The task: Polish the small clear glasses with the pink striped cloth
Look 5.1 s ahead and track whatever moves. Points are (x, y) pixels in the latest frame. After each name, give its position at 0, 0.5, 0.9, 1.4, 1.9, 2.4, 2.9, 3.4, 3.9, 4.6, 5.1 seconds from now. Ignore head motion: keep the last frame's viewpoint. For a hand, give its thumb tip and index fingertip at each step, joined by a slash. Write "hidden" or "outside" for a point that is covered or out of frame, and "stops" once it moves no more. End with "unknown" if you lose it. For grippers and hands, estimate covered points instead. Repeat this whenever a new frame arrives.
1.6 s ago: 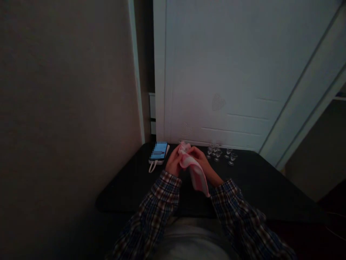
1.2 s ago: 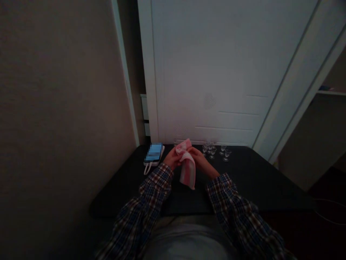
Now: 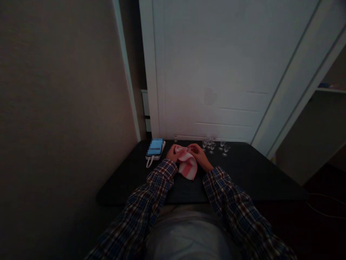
right hand: (188, 151)/(189, 147) (191, 149)/(189, 154) (187, 153)/(187, 150) (188, 152)/(187, 152) stops

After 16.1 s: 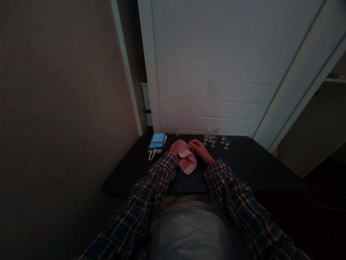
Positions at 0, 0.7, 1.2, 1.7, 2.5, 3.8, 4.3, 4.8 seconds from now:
left hand: (181, 139)/(183, 145) (181, 139)/(183, 143) (183, 139)/(182, 142) (183, 140)/(183, 142) (185, 140)/(183, 143) (186, 148)/(188, 145) (184, 145)/(184, 145) (187, 146)/(189, 143)

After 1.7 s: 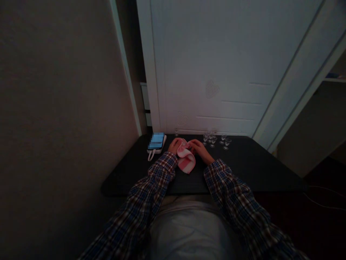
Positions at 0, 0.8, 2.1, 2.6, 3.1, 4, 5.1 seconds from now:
left hand: (182, 140)/(182, 142) (184, 140)/(182, 143) (185, 148)/(187, 145) (183, 145)/(183, 145) (186, 146)/(188, 143) (184, 146)/(186, 145) (184, 148)/(186, 145)

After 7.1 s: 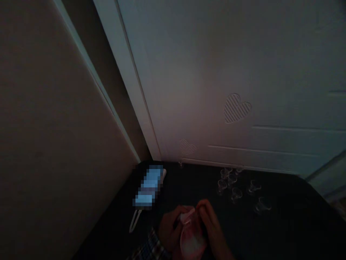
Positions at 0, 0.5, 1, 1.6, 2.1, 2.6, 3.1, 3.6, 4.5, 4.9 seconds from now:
pink striped cloth: (192, 235) (190, 228) (190, 231) (190, 242) (188, 237) (186, 240) (188, 247) (188, 243) stops
small clear stemmed glass: (194, 220) (192, 215) (194, 212) (196, 214) (195, 212) (192, 213) (196, 218) (194, 215) stops
left hand: (187, 220)/(192, 216) (185, 221)/(189, 218) (188, 210)/(194, 207) (191, 214)/(192, 216) (188, 209)/(190, 213) (185, 207)/(187, 210) (191, 215)/(188, 221) (186, 211)/(191, 214) (186, 210)/(190, 212) (187, 212)/(192, 211)
right hand: (200, 209)/(197, 211) (202, 210)/(195, 213) (202, 206)/(198, 214) (204, 205)/(200, 214) (202, 207)/(199, 211) (200, 209)/(198, 219) stops

